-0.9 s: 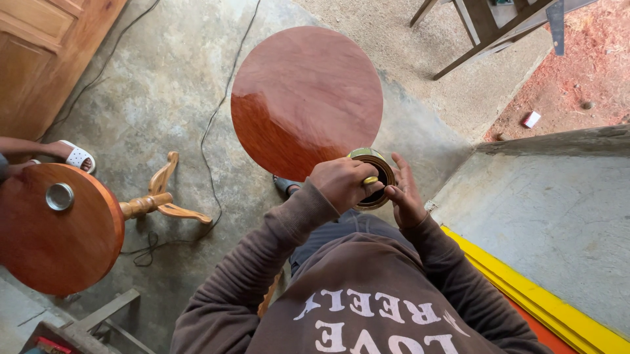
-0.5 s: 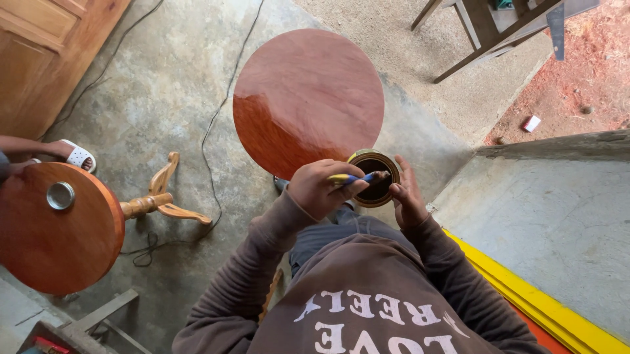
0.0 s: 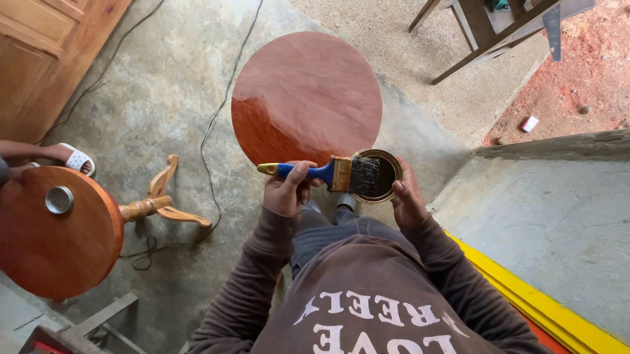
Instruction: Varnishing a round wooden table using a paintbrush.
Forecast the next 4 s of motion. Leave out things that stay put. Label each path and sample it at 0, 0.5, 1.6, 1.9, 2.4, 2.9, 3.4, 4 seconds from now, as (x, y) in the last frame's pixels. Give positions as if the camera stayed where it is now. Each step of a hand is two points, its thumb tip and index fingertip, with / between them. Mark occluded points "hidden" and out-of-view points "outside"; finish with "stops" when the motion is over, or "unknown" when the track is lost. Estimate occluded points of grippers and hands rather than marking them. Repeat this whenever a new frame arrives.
paintbrush with blue and yellow handle: (323, 173) (326, 179) (327, 178) (332, 175) (320, 152) (320, 129) (327, 133) (328, 127)
open yellow and green varnish can: (375, 176) (374, 176) (377, 175) (378, 173) (419, 177) (437, 180) (438, 184) (438, 187)
left hand: (303, 164)/(312, 166) (300, 170)/(312, 176) (303, 171)/(316, 174) (306, 167)/(320, 171) (296, 146)/(308, 149) (316, 120)/(316, 126) (327, 123)/(324, 131) (328, 118)/(324, 129)
right hand: (398, 183)/(395, 157) (397, 183)/(393, 158) (399, 181)/(392, 157) (401, 180)/(393, 157) (444, 189)/(433, 166) (465, 195)/(449, 172) (467, 197)/(450, 175) (467, 201)/(451, 178)

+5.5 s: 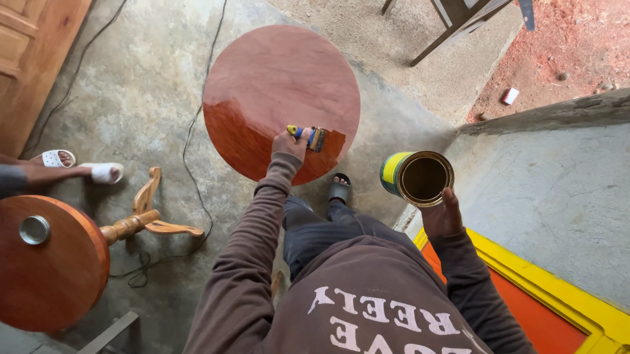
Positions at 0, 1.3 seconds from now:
paintbrush with blue and yellow handle: (308, 136) (326, 150)
left hand: (309, 129)/(298, 138) (327, 145)/(323, 146)

